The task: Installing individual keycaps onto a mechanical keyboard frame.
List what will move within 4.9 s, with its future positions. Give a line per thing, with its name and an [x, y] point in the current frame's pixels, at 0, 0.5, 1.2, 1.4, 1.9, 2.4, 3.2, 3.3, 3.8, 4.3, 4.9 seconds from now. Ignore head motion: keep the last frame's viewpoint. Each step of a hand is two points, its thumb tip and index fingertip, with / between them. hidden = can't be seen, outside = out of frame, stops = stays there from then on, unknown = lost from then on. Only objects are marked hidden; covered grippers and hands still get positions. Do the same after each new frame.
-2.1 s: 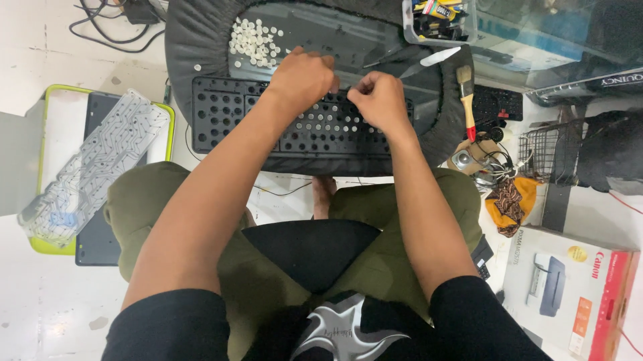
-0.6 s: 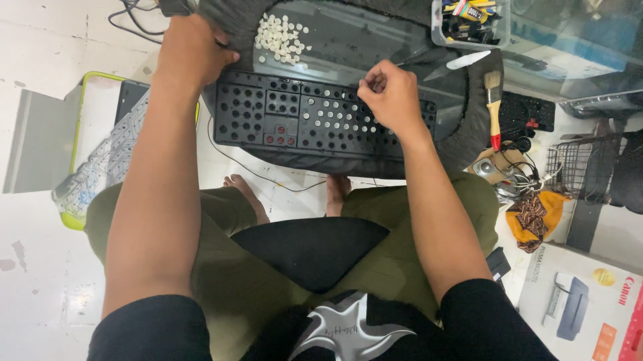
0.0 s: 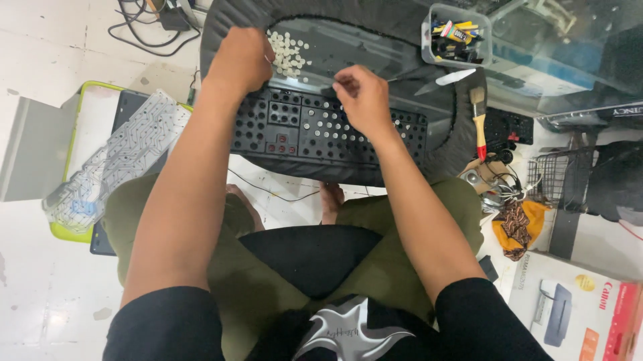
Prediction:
left hand: [254, 68]/[269, 61] [274, 69]/[276, 56] [276, 69]/[278, 50] [276, 59]/[282, 48] [303, 60]/[310, 50] [306, 127]/[301, 116] [308, 131]/[305, 112] [310, 129]/[302, 110] [312, 118]/[304, 102] [307, 107]/[301, 104] [314, 129]/[309, 119]
right hand: [333, 84]/[334, 79] [299, 66]/[294, 56] [317, 54]/[304, 43] [310, 52]/[304, 32] [389, 75]/[378, 55] [368, 142]/[364, 129] [329, 131]/[326, 125] [329, 131]/[327, 125] [325, 129]/[327, 125] [325, 125]/[327, 121] [338, 127]/[338, 117]

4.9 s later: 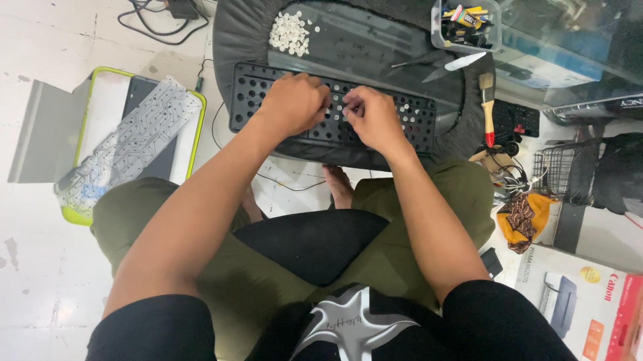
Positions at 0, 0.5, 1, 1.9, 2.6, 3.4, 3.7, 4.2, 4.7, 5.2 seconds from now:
small white rubber dome: hidden hidden hidden hidden hidden hidden [318, 60] [361, 91] [378, 87] [359, 111]
left hand: [322, 113]/[318, 104] [323, 118]/[320, 109] [330, 121]/[323, 108] [331, 118]/[327, 111] [317, 80]/[306, 75] [283, 40]/[287, 29] [328, 61]/[332, 46] [355, 102]/[366, 85] [345, 109]/[347, 91] [333, 120]/[328, 110]
right hand: [346, 112]/[346, 102] [345, 116]/[343, 109] [346, 111]/[346, 107] [353, 124]/[352, 120] [347, 123]/[348, 123] [347, 125]/[351, 123] [357, 114]/[357, 114] [366, 94]/[365, 97] [378, 86]/[382, 84] [364, 114]/[363, 108]

